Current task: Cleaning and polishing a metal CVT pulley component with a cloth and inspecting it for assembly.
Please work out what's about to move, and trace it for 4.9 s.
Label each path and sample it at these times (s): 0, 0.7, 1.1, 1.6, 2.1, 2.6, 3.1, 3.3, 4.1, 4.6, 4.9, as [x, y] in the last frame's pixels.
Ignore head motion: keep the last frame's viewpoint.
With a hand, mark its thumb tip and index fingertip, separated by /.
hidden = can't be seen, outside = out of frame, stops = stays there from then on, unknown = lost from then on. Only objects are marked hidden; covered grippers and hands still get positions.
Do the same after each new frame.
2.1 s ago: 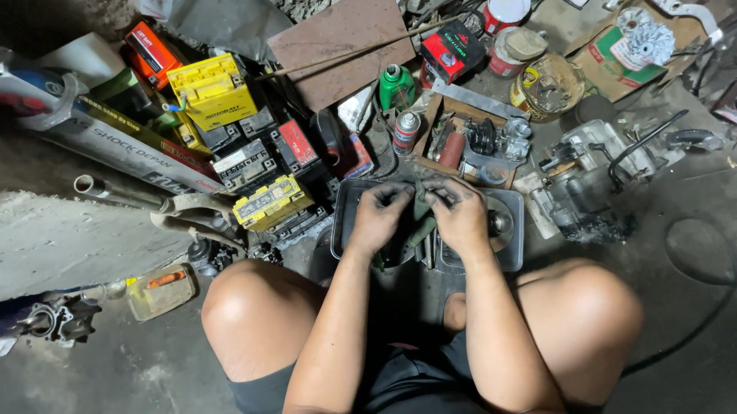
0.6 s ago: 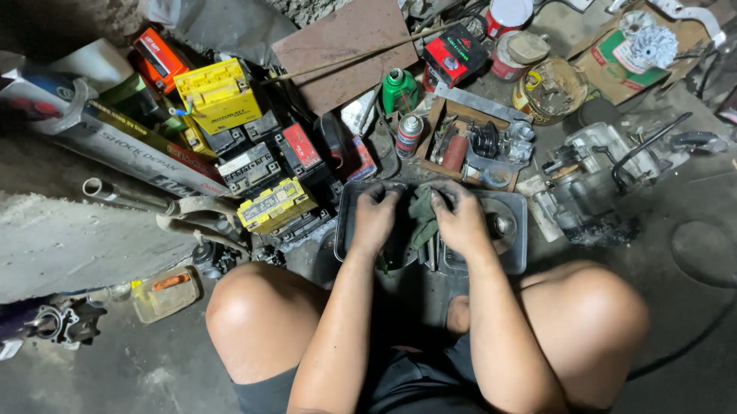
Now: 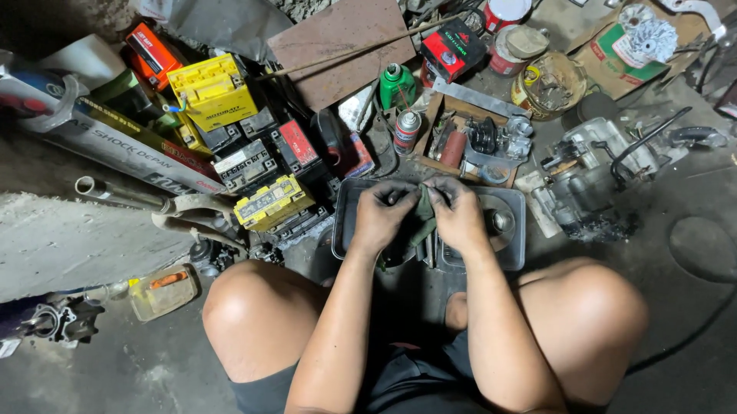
left hand: [419, 197]/[415, 190] [415, 198]/[411, 191] [414, 194]/[413, 189] [409, 185]/[407, 184] [412, 185]/[410, 188] [391, 184]/[392, 160] [377, 183]/[389, 195] [387, 184]/[396, 181] [415, 192]/[413, 184] [413, 195]/[410, 189] [411, 192]/[404, 188]
right hand: [431, 192]/[425, 184] [430, 192]/[423, 190] [427, 194]/[425, 188] [420, 207]/[423, 194] [418, 199]/[418, 191] [429, 193]/[431, 190] [442, 200]/[424, 197] [424, 205]/[426, 205] [432, 196]/[432, 193] [422, 200]/[427, 188] [416, 199]/[417, 191]

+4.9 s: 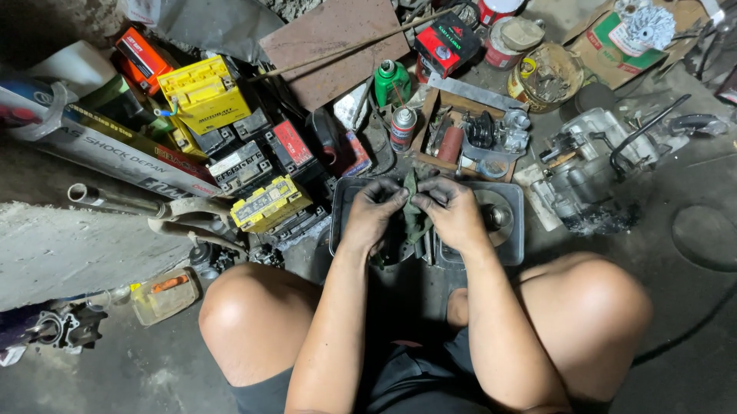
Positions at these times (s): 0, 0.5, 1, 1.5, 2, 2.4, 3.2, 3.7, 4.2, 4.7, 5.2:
dark green cloth: [412, 212] [412, 208] [415, 205] [418, 209] [419, 214] [420, 213] [423, 216] [425, 212] [424, 231] stops
left hand: [407, 191]/[400, 187] [416, 189]/[406, 174] [411, 183]/[409, 176] [412, 187]/[407, 179] [412, 188]/[404, 181] [416, 191]/[412, 180] [420, 195]/[418, 188] [412, 190]/[406, 187] [407, 191]/[403, 192] [395, 184]/[394, 182] [382, 186]/[368, 172]
right hand: [411, 198]/[412, 190] [422, 190]/[412, 188] [418, 187]/[414, 184] [421, 195]/[417, 189] [428, 187]/[419, 187] [428, 192]/[418, 186] [428, 199]/[417, 198] [424, 212]/[424, 210] [410, 204]/[412, 187] [426, 199]/[420, 214] [419, 204]/[408, 195]

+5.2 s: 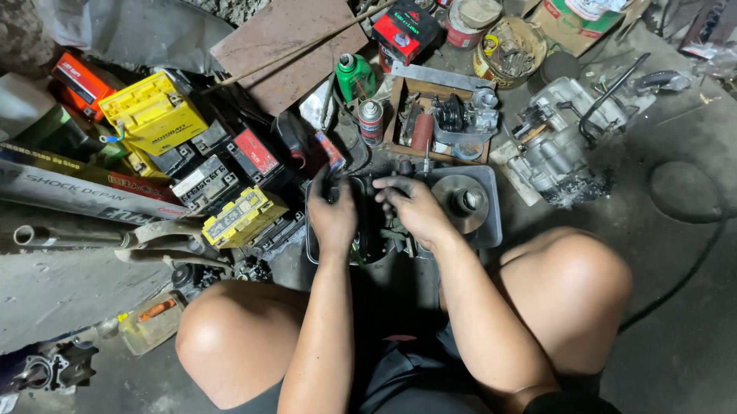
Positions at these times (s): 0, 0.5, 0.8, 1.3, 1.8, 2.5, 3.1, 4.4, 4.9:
metal pulley half with short hub: [463, 201] [463, 201] [463, 201] [463, 201] [464, 209] [470, 208] [476, 207] [487, 212] [484, 199]
left hand: [345, 180]/[330, 167] [371, 192]/[345, 176] [371, 190]/[357, 179] [390, 191]/[375, 178] [396, 187]/[380, 178] [466, 240]/[461, 190] [478, 234]/[481, 186] [483, 249]/[487, 186] [505, 243]/[483, 169]
right hand: [387, 192]/[376, 184] [405, 194]/[401, 193] [446, 222]/[445, 225] [464, 240]/[461, 241] [467, 225]/[495, 191] [487, 191]/[506, 189] [517, 205]/[529, 200] [524, 199]/[527, 203] [548, 195]/[533, 190]

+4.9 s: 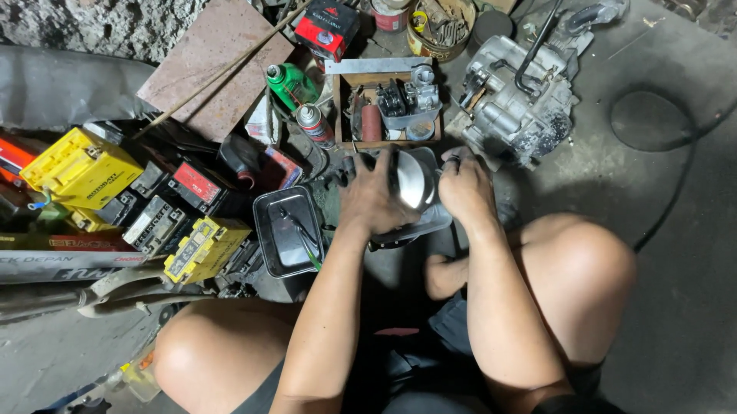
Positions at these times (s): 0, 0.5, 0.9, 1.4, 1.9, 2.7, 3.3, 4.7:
metal pulley half with short hub: [397, 179] [378, 170] [382, 175] [380, 170] [383, 172] [387, 185] [375, 168] [413, 199]
metal pulley half with long shaft: [416, 181] [407, 177] [413, 179] [412, 170] [418, 172] [425, 166] [423, 157] [428, 138]
left hand: [423, 218]/[389, 151] [405, 203]/[358, 145] [411, 204]/[364, 156] [401, 196]/[359, 155] [410, 199]/[359, 151] [394, 157]/[358, 166] [412, 187]/[359, 133] [399, 198]/[385, 187]
right hand: [459, 159]/[451, 158] [410, 178]/[422, 174] [417, 176]/[423, 173] [417, 174]/[423, 175] [427, 176]/[430, 175] [430, 174]/[439, 170] [436, 168]/[441, 168] [457, 147]/[457, 154]

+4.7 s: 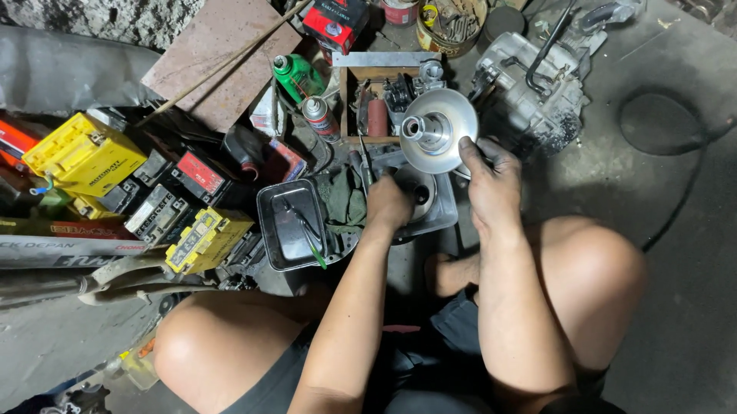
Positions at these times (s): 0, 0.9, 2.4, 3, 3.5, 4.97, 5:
metal pulley half with short hub: [418, 193] [393, 198] stops
metal pulley half with long shaft: [438, 131] [429, 133] [396, 141] [327, 163] [241, 195] [255, 202] [252, 203]
left hand: [405, 192]/[391, 181] [379, 173]/[352, 157] [346, 179]/[336, 186] [271, 167]/[302, 144] [189, 198]/[211, 170] [223, 199]/[250, 178] [219, 200]/[247, 177]
right hand: [467, 142]/[468, 149] [458, 144]/[457, 150] [428, 148]/[430, 153] [360, 158]/[362, 158] [358, 165]/[345, 155] [259, 182]/[253, 170] [255, 183]/[250, 171]

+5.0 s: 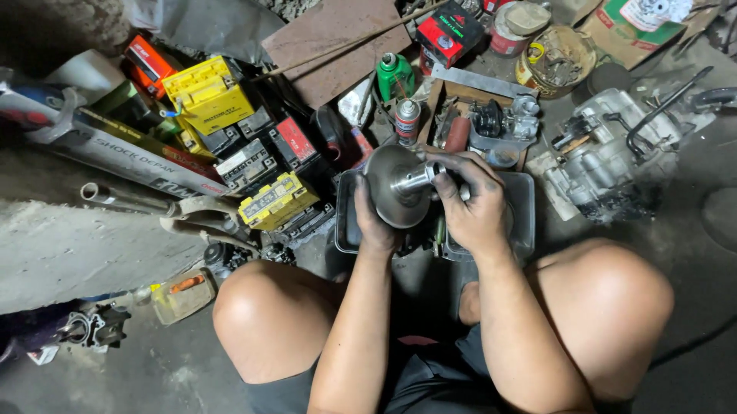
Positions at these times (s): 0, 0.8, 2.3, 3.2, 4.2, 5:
metal pulley half with long shaft: [398, 185] [376, 184] [386, 190] [411, 223] [366, 194] [371, 183]
left hand: [359, 172]/[386, 160] [314, 176]/[364, 154] [328, 185]/[377, 157] [373, 196]/[402, 200] [347, 194]/[358, 137] [387, 202]/[356, 145]
right hand: [431, 169]/[422, 157] [406, 228]/[430, 137] [376, 276]/[374, 201] [405, 207]/[454, 141] [408, 205]/[405, 179] [416, 180]/[396, 165]

